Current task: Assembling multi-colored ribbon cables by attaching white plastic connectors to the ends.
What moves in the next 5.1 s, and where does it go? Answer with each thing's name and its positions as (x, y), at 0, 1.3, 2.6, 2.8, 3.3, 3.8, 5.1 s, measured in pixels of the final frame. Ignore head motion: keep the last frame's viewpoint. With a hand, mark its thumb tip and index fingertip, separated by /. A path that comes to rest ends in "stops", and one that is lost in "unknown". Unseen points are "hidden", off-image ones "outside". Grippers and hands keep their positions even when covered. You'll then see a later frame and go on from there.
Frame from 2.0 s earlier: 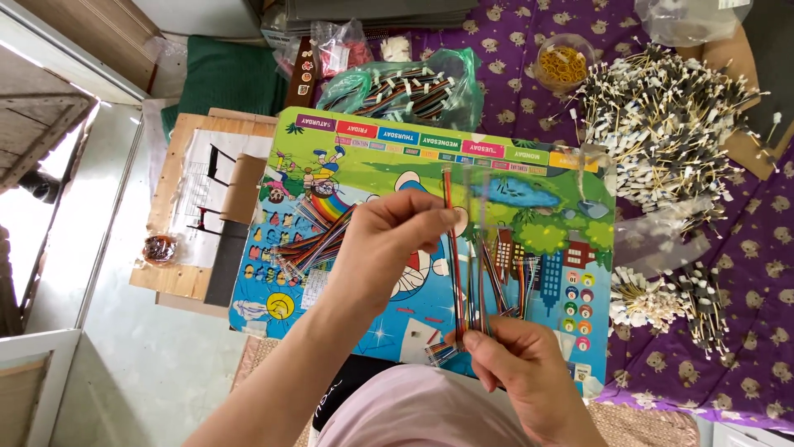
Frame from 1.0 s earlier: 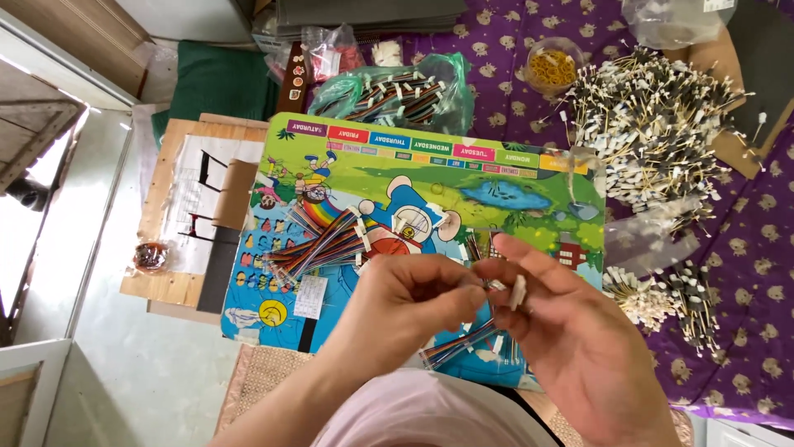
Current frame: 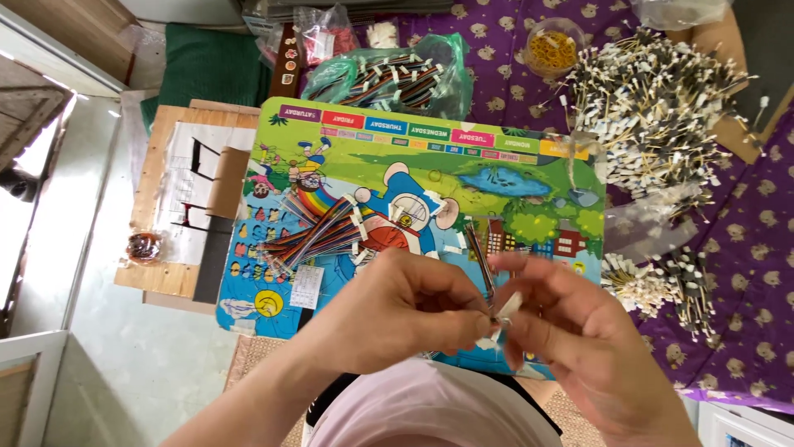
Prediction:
multi-colored ribbon cable: (489, 318) (500, 318) (477, 323) (478, 320) (449, 305) (463, 269) (429, 364)
white plastic connector: (507, 308) (523, 328) (499, 313) (497, 314) (499, 225) (451, 181) hidden
left hand: (486, 326)/(481, 340) (488, 327)/(484, 339) (474, 301)/(466, 322) (472, 299)/(467, 319) (468, 257)/(473, 264) (456, 275)/(466, 258) (495, 330)/(484, 344)
right hand: (513, 319)/(494, 273) (535, 329)/(514, 305) (504, 317)/(498, 296) (499, 314)/(494, 297) (467, 326)/(454, 314) (459, 325)/(451, 336) (497, 303)/(482, 306)

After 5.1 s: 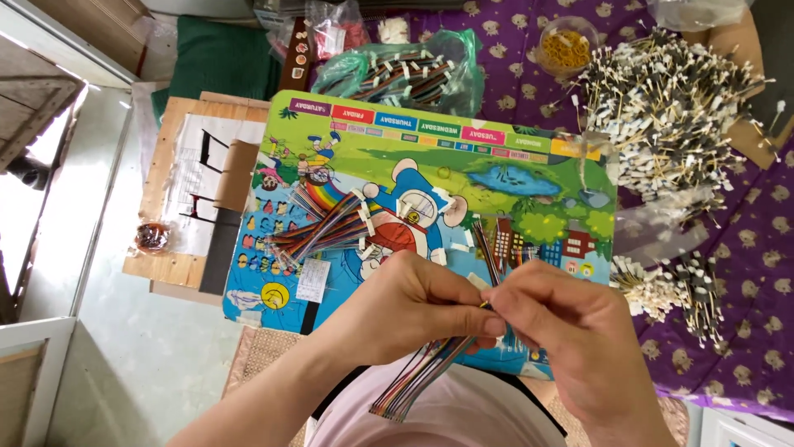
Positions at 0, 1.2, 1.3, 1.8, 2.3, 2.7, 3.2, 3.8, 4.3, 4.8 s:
multi-colored ribbon cable: (434, 358) (426, 295) (426, 301) (456, 272) (493, 306) (490, 308) (486, 305) (477, 298) (473, 300) (463, 302)
white plastic connector: hidden (475, 264) (479, 272) (510, 276) (509, 310) (508, 312) (505, 311) (491, 301) (488, 303) (479, 308)
left hand: (502, 324)/(490, 339) (469, 295)/(465, 304) (475, 304)/(471, 312) (486, 311)/(484, 320) (485, 313)/(465, 340) (480, 316)/(453, 344) (476, 314)/(453, 339) (460, 307)/(443, 330) (460, 306)/(445, 333) (454, 305)/(439, 335)
right hand: (503, 298)/(488, 301) (509, 274)/(491, 256) (495, 282)/(484, 262) (518, 280)/(506, 263) (520, 310)/(500, 294) (519, 312)/(501, 297) (516, 314)/(501, 298) (501, 306)/(494, 288) (493, 311)/(490, 291) (483, 314)/(479, 297)

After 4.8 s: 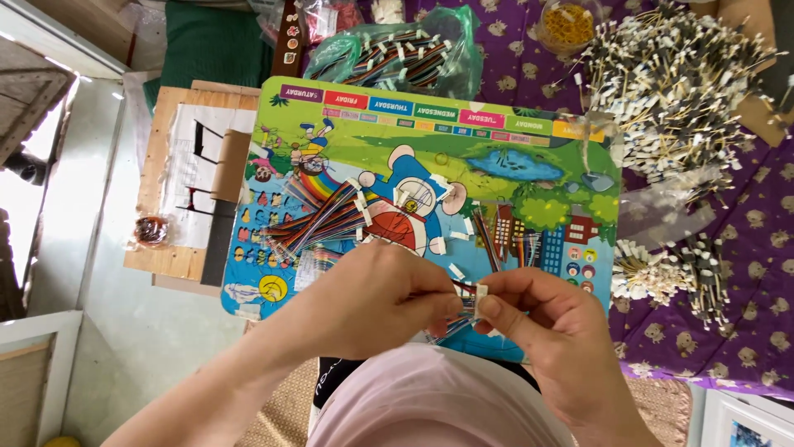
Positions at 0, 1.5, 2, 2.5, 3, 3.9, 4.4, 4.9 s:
multi-colored ribbon cable: (463, 298) (430, 322) (438, 322) (335, 204) (328, 229) stops
multi-colored ribbon cable: (454, 328) (454, 328) (454, 328) (454, 328) (454, 328) (449, 270) (505, 236) (516, 226)
white plastic connector: (480, 302) (454, 316) (457, 309) (354, 186) hidden hidden hidden hidden
left hand: (454, 300)/(438, 331) (440, 313)/(428, 320) (444, 308)/(426, 321) (333, 210)/(330, 207) (436, 258)/(434, 251) (456, 252)/(450, 255) (497, 270)/(484, 262) (499, 276)/(498, 288)
right hand: (484, 308)/(481, 290) (457, 320)/(453, 313) (456, 311)/(451, 305) (456, 299)/(460, 272) (460, 279)/(457, 267) (511, 306)/(493, 326) (480, 294)/(483, 315) (483, 298)/(479, 317)

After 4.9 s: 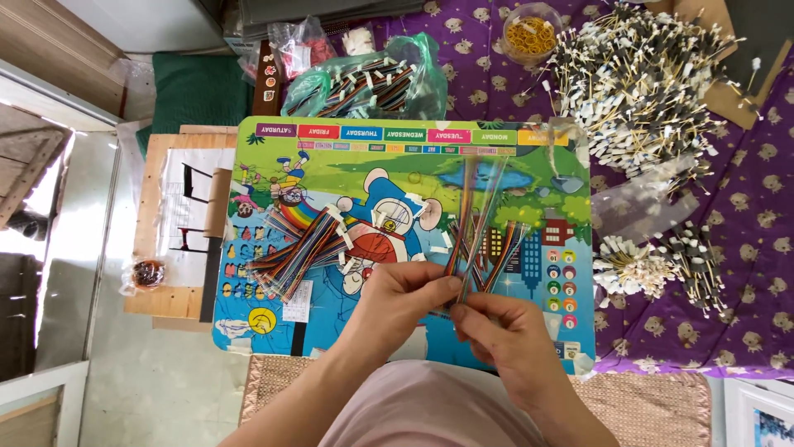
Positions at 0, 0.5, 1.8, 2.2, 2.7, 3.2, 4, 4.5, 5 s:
multi-colored ribbon cable: (469, 236) (453, 238) (440, 275) (459, 257) (446, 272) (445, 335) (450, 342) (443, 339) (410, 325)
left hand: (463, 286)/(464, 297) (470, 290)/(475, 285) (427, 218)/(442, 220) (471, 309)/(481, 304) (449, 260)/(458, 284) (476, 299)/(474, 318) (475, 319)/(475, 330) (475, 293)/(485, 309) (452, 297)/(461, 307)
right hand: (456, 308)/(454, 327) (458, 316)/(462, 330) (466, 344)/(467, 358) (461, 340)/(466, 340) (464, 348)/(474, 361) (499, 284)/(471, 281) (480, 268)/(475, 296) (477, 258)/(468, 264) (487, 289)/(474, 256)

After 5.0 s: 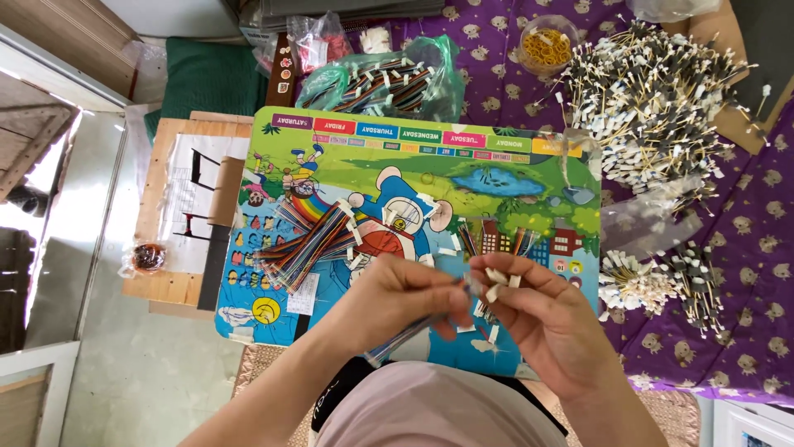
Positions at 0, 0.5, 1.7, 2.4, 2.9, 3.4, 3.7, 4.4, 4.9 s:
multi-colored ribbon cable: (419, 323) (402, 361) (397, 364) (447, 369) (386, 361) (385, 353) (383, 354) (405, 349) (431, 317)
white plastic connector: (495, 292) (469, 325) (461, 330) (460, 358) (471, 344) (470, 344) (469, 340) (469, 334) (464, 322)
left hand: (465, 297)/(473, 308) (458, 343)/(463, 353) (451, 342)/(460, 350) (450, 373)/(455, 380) (446, 358)/(445, 371) (452, 357)/(440, 371) (452, 356)/(438, 368) (451, 346)/(441, 365) (447, 330)/(421, 346)
right hand: (497, 292)/(484, 259) (472, 299)/(467, 301) (465, 338)/(446, 327) (461, 366)/(446, 342) (479, 357)/(462, 332) (479, 349)/(465, 330) (478, 345)/(467, 323) (466, 345)/(467, 337) (470, 329)/(464, 316)

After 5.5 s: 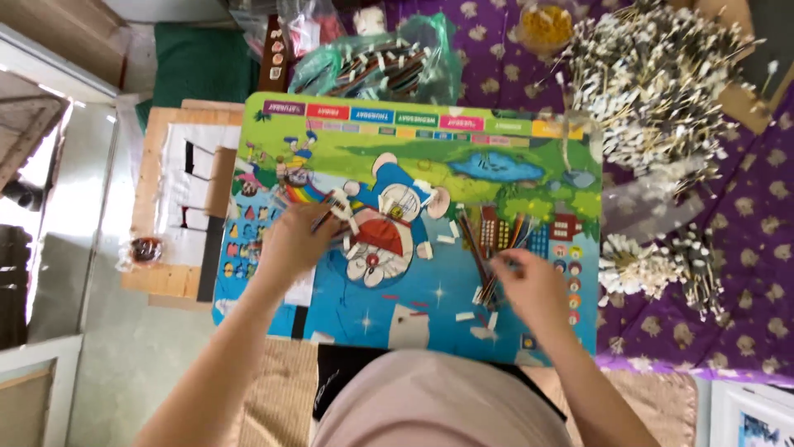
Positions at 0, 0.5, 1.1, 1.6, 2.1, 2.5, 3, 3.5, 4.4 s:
multi-colored ribbon cable: (323, 221) (315, 263) stops
multi-colored ribbon cable: (511, 248) (506, 264) (537, 242) hidden (493, 236) hidden hidden hidden (485, 324)
left hand: (346, 227)/(336, 219) (486, 302)/(460, 300) (525, 304)/(527, 253) (497, 261)/(494, 273) (500, 287)/(507, 297) (479, 233)/(491, 241) (464, 203)/(478, 219) (495, 294)/(501, 305) (471, 228)/(487, 229)
right hand: (489, 265)/(498, 264) (516, 234)/(532, 234) (587, 235)/(591, 238) (505, 284)/(479, 304) (493, 300)/(481, 319) (484, 317)/(491, 345) (489, 317)/(496, 344) (492, 305)/(488, 322) (474, 353)/(460, 344)

